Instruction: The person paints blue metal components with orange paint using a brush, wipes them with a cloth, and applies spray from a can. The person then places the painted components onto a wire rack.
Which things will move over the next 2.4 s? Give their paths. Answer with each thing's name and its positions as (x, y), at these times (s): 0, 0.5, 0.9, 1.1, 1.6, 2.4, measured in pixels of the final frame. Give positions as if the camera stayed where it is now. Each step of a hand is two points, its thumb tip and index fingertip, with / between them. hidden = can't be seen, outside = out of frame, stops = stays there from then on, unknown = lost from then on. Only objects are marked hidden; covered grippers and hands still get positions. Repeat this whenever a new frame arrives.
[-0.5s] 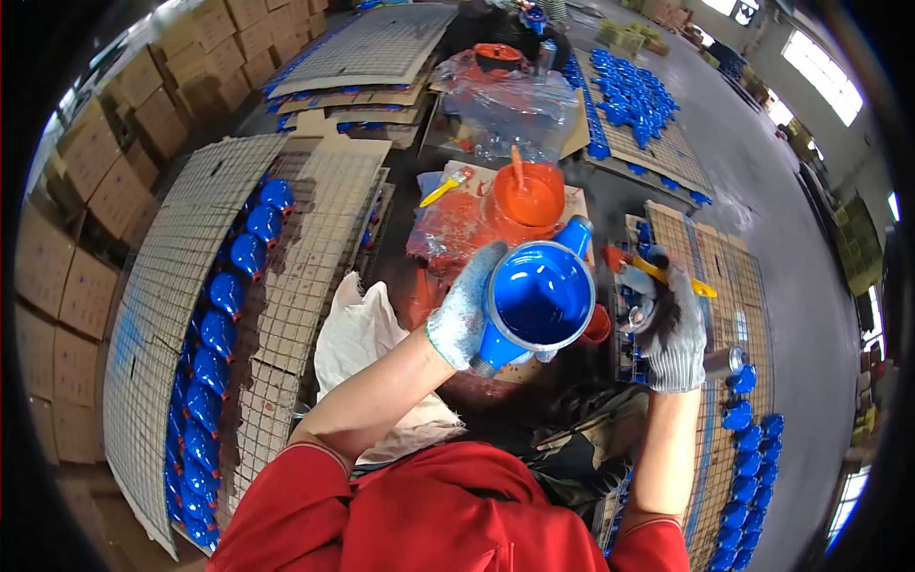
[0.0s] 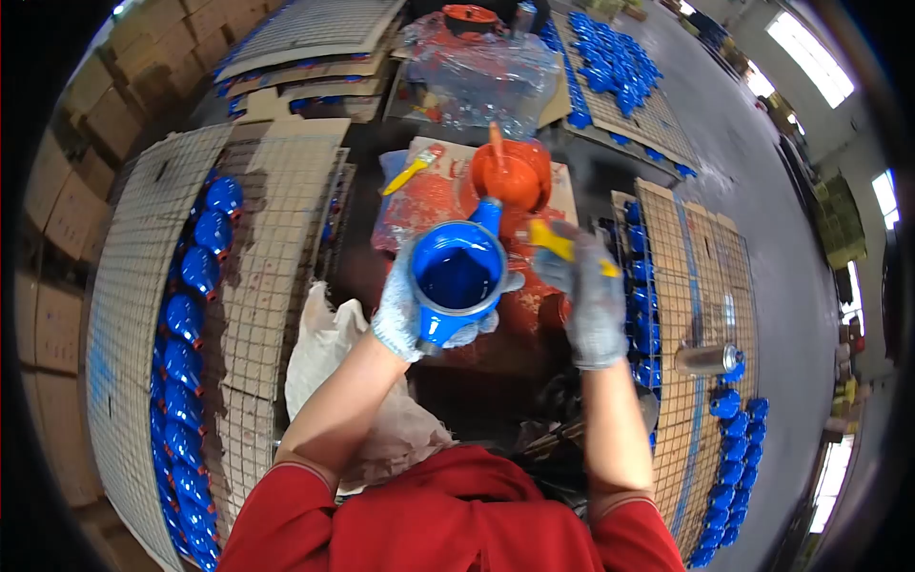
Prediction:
blue metal teapot-shaped component: (457, 273) (459, 255) (476, 253) (477, 252) (456, 254) (461, 263)
yellow-handled paintbrush: (562, 246) (510, 256) (510, 256) (510, 256) (510, 256) hidden
silver spray can: (711, 359) (711, 359) (711, 355) (702, 345) (565, 349) (516, 380)
left hand: (418, 227)/(496, 241) (453, 229)/(479, 210) (452, 222)/(516, 236) (440, 215)/(512, 239) (409, 221)/(473, 226) (422, 228)/(479, 235)
right hand: (576, 241)/(560, 227) (675, 326)/(697, 310) (716, 347)/(740, 352) (715, 338)/(741, 334) (588, 319)/(641, 265) (497, 352)/(516, 284)

